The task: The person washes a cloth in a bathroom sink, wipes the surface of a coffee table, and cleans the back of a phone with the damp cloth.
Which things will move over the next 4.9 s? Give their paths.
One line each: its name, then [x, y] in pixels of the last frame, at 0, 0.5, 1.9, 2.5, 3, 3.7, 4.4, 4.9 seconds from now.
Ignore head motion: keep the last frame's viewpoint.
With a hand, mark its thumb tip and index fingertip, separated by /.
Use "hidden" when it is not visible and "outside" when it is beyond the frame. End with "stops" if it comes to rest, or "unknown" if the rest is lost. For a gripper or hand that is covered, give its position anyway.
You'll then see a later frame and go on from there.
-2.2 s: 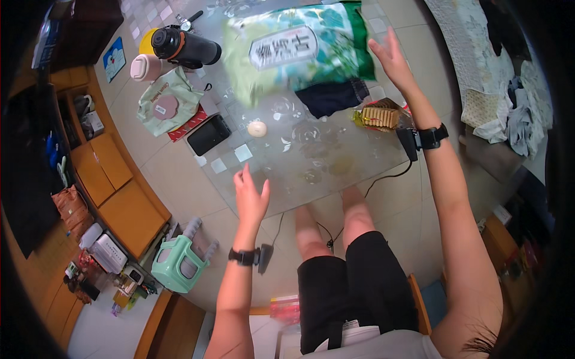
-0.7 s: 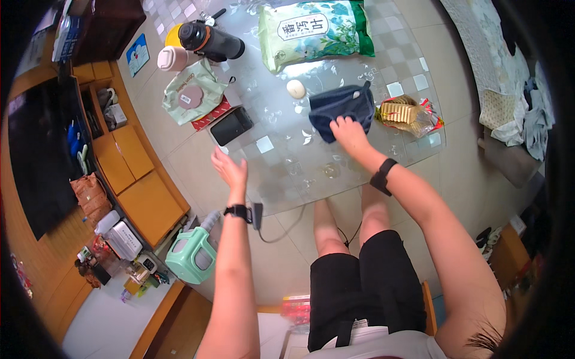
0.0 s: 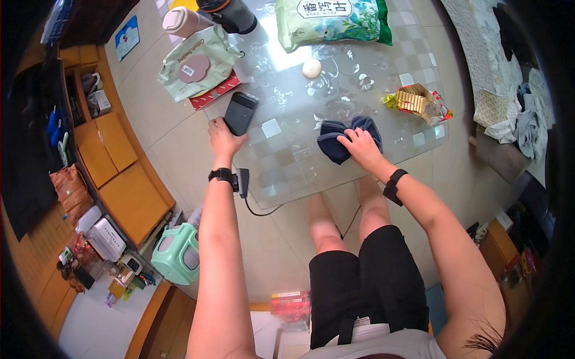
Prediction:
black power bank: [240, 113] [245, 181] outside outside [199, 354] [176, 337] [161, 322] [158, 316]
dark blue cloth: [349, 138] [413, 216] [329, 280] [198, 330] [186, 338] [176, 339] [165, 312] [158, 309]
left hand: [242, 132]/[223, 116] [261, 194]/[233, 182] [254, 358]/[242, 358] outside/[228, 358] [205, 351]/[204, 354] [182, 335]/[178, 337] [167, 322]/[161, 322] [164, 317]/[158, 316]
right hand: [352, 147]/[341, 136] [421, 224]/[417, 209] [309, 310]/[302, 285] [187, 347]/[190, 336] [178, 346]/[176, 341] [177, 345]/[171, 345] [166, 317]/[161, 318] [160, 314]/[154, 315]

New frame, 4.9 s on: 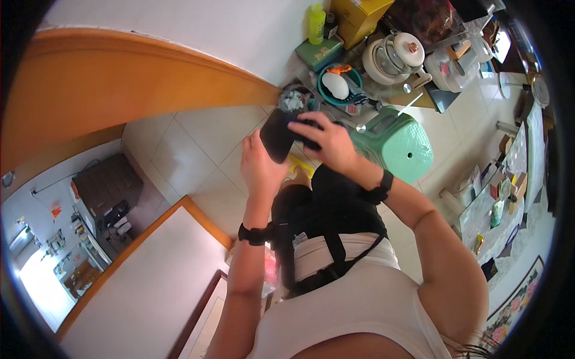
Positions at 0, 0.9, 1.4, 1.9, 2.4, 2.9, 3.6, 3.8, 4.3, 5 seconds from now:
black power bank: [278, 136] [264, 130] [262, 135] [271, 156] [264, 148] [258, 146] [262, 156] [249, 147] [258, 151] [250, 149]
dark blue cloth: [306, 131] [293, 133] [306, 140] [299, 156] [306, 143] [306, 117] [294, 126] [293, 179] [300, 164] [277, 170]
left hand: [282, 153]/[260, 129] [272, 147]/[246, 124] [270, 154]/[245, 136] [277, 168]/[270, 147] [270, 163]/[261, 151] [253, 146]/[249, 138] [244, 144]/[261, 140] [230, 139]/[248, 135] [241, 151]/[265, 132] [215, 141]/[258, 128]
right hand: [310, 147]/[294, 125] [296, 147]/[275, 133] [296, 111]/[294, 117] [286, 172]/[282, 147] [306, 154]/[299, 139] [312, 128]/[299, 106] [306, 147]/[286, 130] [302, 188]/[279, 182] [303, 168]/[289, 150] [284, 186]/[259, 175]

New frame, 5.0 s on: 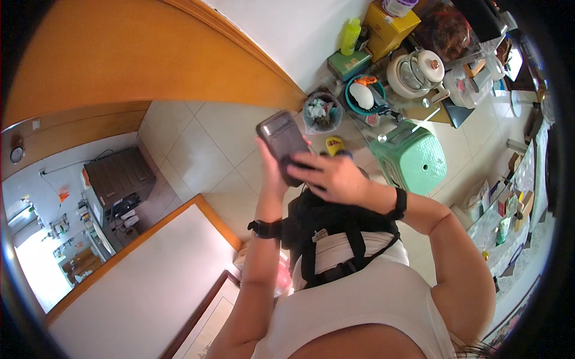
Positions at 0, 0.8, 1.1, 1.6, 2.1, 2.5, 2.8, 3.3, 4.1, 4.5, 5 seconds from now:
black power bank: [285, 147] [290, 161] [282, 166] [281, 171] [286, 171] [282, 166] [278, 169] [273, 161] [270, 169] [286, 175] [310, 180]
dark blue cloth: [312, 167] [310, 144] [318, 143] [328, 148] [308, 180] [315, 201] [338, 170] [318, 169] [307, 190] [331, 175] [382, 138]
left hand: [252, 136]/[293, 128] [265, 140]/[295, 140] [256, 152]/[292, 146] [268, 147]/[292, 162] [274, 141]/[290, 158] [264, 141]/[295, 157] [259, 153]/[291, 140] [258, 155]/[273, 141] [257, 157]/[273, 156] [270, 158]/[287, 157] [305, 158]/[316, 168]
right hand: [316, 183]/[295, 170] [313, 160]/[299, 142] [324, 151]/[311, 137] [331, 149]/[321, 131] [310, 182]/[290, 173] [322, 207]/[300, 201] [341, 173]/[329, 157] [325, 183]/[311, 166] [324, 195]/[307, 189] [322, 195]/[301, 192] [382, 145]/[382, 125]

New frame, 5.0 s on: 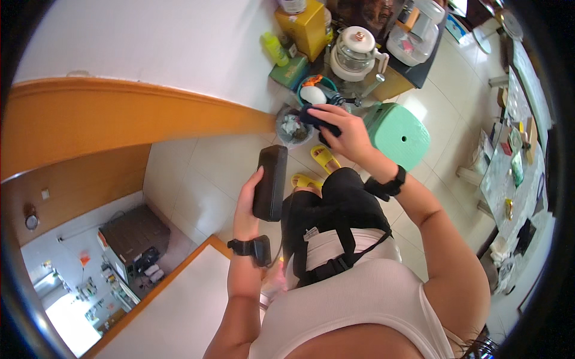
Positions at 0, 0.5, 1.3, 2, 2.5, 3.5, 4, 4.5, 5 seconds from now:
black power bank: [270, 182] [263, 161] [436, 280] [487, 257] [509, 188] [490, 159] [495, 151] [493, 147] [488, 154]
dark blue cloth: [320, 121] [389, 215] [421, 311] [479, 281] [511, 251] [503, 165] [487, 186] [483, 170] [493, 204]
left hand: [259, 164]/[273, 170] [256, 147]/[265, 146] [431, 283]/[453, 267] [492, 246]/[488, 244] [510, 181]/[507, 182] [492, 158]/[489, 157] [497, 151]/[493, 149] [496, 147]/[492, 144] [489, 150]/[486, 148]
right hand: [324, 128]/[313, 110] [386, 219]/[389, 204] [422, 304]/[427, 291] [483, 272]/[479, 269] [508, 247]/[507, 242] [499, 165]/[500, 158] [483, 190]/[482, 185] [479, 171]/[478, 167] [487, 212]/[487, 205]

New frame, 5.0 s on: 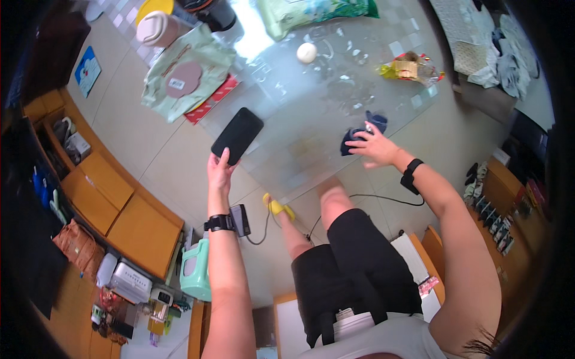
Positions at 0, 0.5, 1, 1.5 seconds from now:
black power bank: [237, 136] [217, 125] [228, 113] [226, 110]
packet of crackers: [411, 69] [411, 69] [408, 77] [375, 89]
left hand: [225, 146]/[225, 141] [215, 128]/[200, 127] [237, 124]/[215, 105] [233, 124]/[221, 100]
right hand: [368, 154]/[355, 148] [414, 79]/[409, 42] [419, 83]/[414, 65] [394, 96]/[391, 77]

